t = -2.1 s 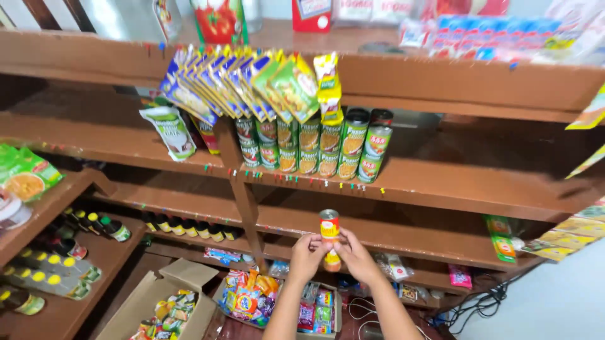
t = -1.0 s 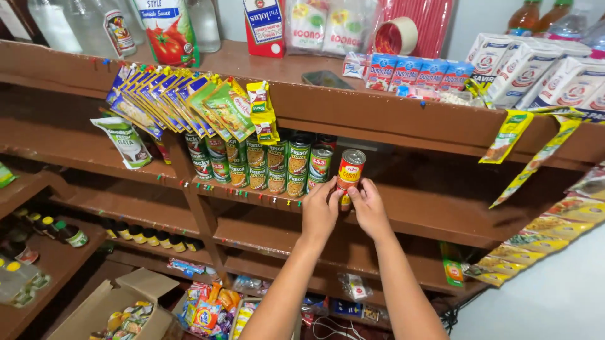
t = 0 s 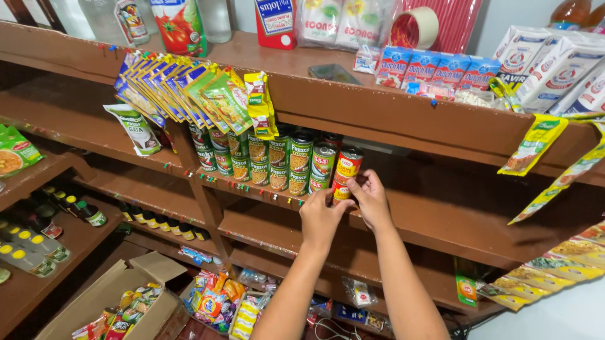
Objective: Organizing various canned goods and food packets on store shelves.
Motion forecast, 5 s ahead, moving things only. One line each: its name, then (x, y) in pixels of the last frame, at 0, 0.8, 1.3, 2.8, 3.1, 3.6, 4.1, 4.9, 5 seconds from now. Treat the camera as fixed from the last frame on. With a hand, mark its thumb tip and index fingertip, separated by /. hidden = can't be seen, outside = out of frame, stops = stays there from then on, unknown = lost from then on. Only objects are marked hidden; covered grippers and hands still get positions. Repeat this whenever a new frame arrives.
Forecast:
left hand: (351, 203)/(331, 191) (346, 200)/(330, 193) (347, 202)/(330, 195) (309, 223)/(303, 218) (314, 254)/(313, 248) (319, 238)/(321, 235) (312, 243)/(314, 240) (313, 239)/(313, 235) (314, 238)/(315, 234)
right hand: (351, 180)/(353, 175) (355, 182)/(347, 181) (351, 184)/(349, 176) (369, 213)/(368, 211) (333, 247)/(330, 247) (325, 239)/(326, 237) (315, 248)/(316, 245) (337, 215)/(349, 201) (335, 217)/(343, 203)

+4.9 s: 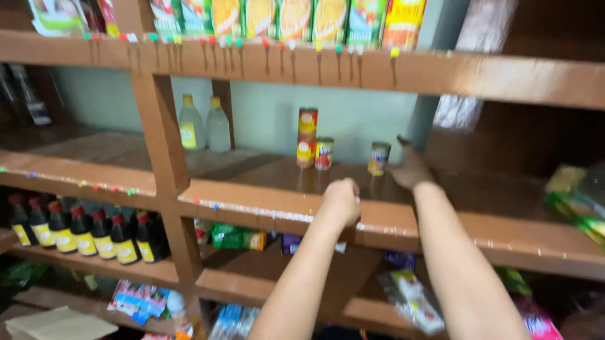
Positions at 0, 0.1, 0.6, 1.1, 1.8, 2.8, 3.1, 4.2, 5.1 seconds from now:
yellow Argentina meat loaf can: (379, 159) (379, 159) (369, 164) (366, 166) (364, 176) (361, 179) stops
yellow Argentina corned beef can: (323, 154) (323, 154) (329, 150) (332, 148) (342, 168) (369, 146) stops
left hand: (358, 198)/(356, 193) (359, 198)/(357, 193) (331, 149)/(332, 136) (334, 144)/(335, 134) (352, 149)/(342, 138) (378, 140)/(369, 139) (371, 138)/(365, 137) (367, 160)/(364, 159) (360, 166)/(360, 160)
right hand: (386, 164)/(403, 135) (382, 170)/(394, 141) (376, 156)/(389, 141) (371, 165)/(372, 150) (372, 172)/(367, 157) (367, 179)/(363, 162) (366, 180)/(363, 164) (367, 168)/(369, 160) (369, 168)/(369, 162)

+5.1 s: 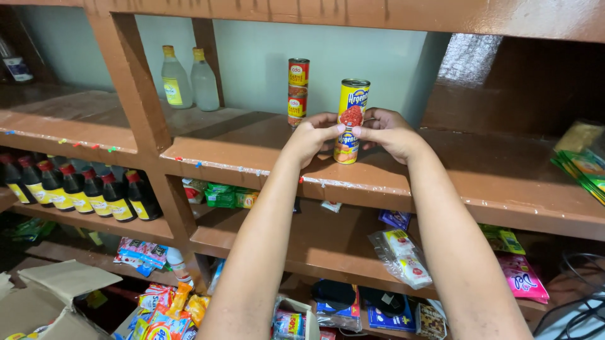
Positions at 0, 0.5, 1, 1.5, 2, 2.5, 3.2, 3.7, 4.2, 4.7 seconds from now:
yellow Argentina meat loaf can: (347, 147) (346, 144) (351, 146) (351, 146) outside outside outside outside outside hidden
yellow Argentina corned beef can: (353, 103) (352, 101) (356, 102) (350, 81) outside outside outside outside outside outside
left hand: (343, 127)/(344, 120) (339, 123)/(342, 117) (349, 130)/(347, 121) (346, 119)/(347, 103) outside unknown
right hand: (354, 129)/(356, 122) (359, 129)/(358, 122) (358, 131)/(357, 128) (358, 112)/(356, 103) outside outside outside outside outside outside

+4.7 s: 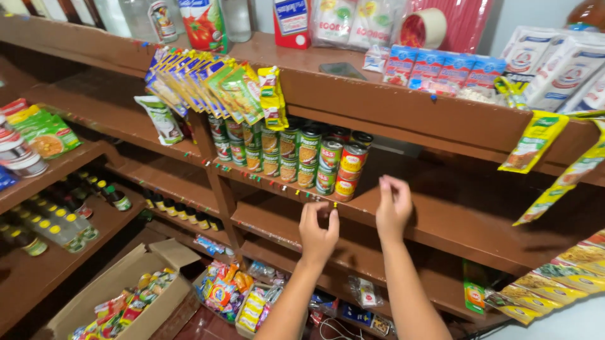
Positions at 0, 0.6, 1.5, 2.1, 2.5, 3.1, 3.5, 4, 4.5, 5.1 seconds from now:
red-yellow CDO Karne Norte can: (299, 185) (299, 185) (299, 185) (299, 185) (299, 185) (299, 185) (297, 182) (279, 203) (239, 243) (233, 242)
red-yellow CDO Karne Norte can: (298, 199) (298, 199) (298, 199) (298, 199) (298, 199) (300, 192) (301, 189) (283, 208) (257, 254) (265, 249)
left hand: (333, 212)/(326, 206) (283, 259)/(280, 256) (279, 225)/(282, 222) (292, 217)/(295, 212) (288, 216)/(288, 208) (276, 209)/(278, 201) (277, 211)/(278, 203) (276, 209)/(273, 200) (248, 235)/(253, 226) (245, 234)/(254, 231)
right hand: (385, 184)/(383, 180) (317, 260)/(314, 260) (299, 227)/(300, 226) (297, 225)/(301, 219) (287, 226)/(293, 224) (296, 192)/(321, 187) (298, 193)/(316, 182) (288, 205)/(292, 195) (258, 256)/(260, 246) (278, 246)/(277, 236)

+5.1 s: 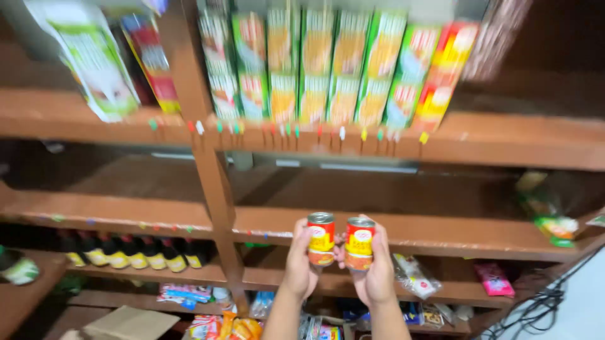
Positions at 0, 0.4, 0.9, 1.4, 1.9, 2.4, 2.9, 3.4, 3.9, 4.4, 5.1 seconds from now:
red-yellow CDO Karne Norte can: (320, 239) outside hidden hidden outside outside outside outside outside outside outside
red-yellow CDO Karne Norte can: (359, 244) (517, 99) outside outside outside outside outside outside outside outside outside
left hand: (307, 230)/(319, 223) outside/(462, 15) outside outside outside outside outside outside outside outside (576, 68)/(556, 67)
right hand: (379, 233)/(362, 219) outside/(547, 17) unknown

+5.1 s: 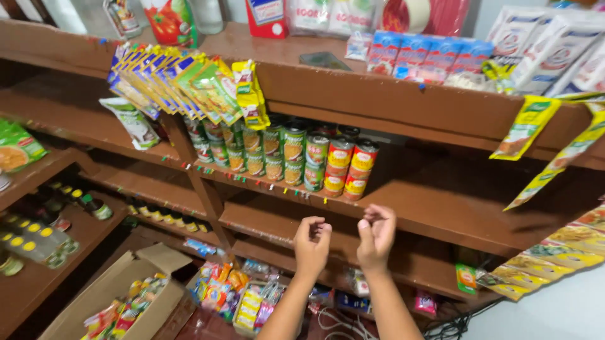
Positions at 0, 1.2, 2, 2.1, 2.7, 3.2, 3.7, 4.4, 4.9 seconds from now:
green Fresca tuna can: hidden hidden hidden hidden (141, 258) (147, 273) (157, 269) (157, 263) (128, 231)
green Fresca tuna can: hidden hidden hidden hidden hidden hidden (153, 281) (144, 274) (117, 255)
left hand: (328, 226)/(323, 221) outside (76, 293)/(70, 293) (81, 282)/(78, 284) (135, 271)/(132, 275) (142, 274)/(137, 286) (155, 279)/(154, 284) (147, 271)/(142, 274) (122, 260)/(116, 252)
right hand: (365, 221)/(375, 207) (121, 316)/(121, 313) (119, 259)/(119, 259) (124, 251)/(123, 252) (149, 253)/(150, 252) (149, 276)/(154, 267) (166, 271)/(162, 269) (152, 255)/(154, 258) (128, 224)/(126, 229)

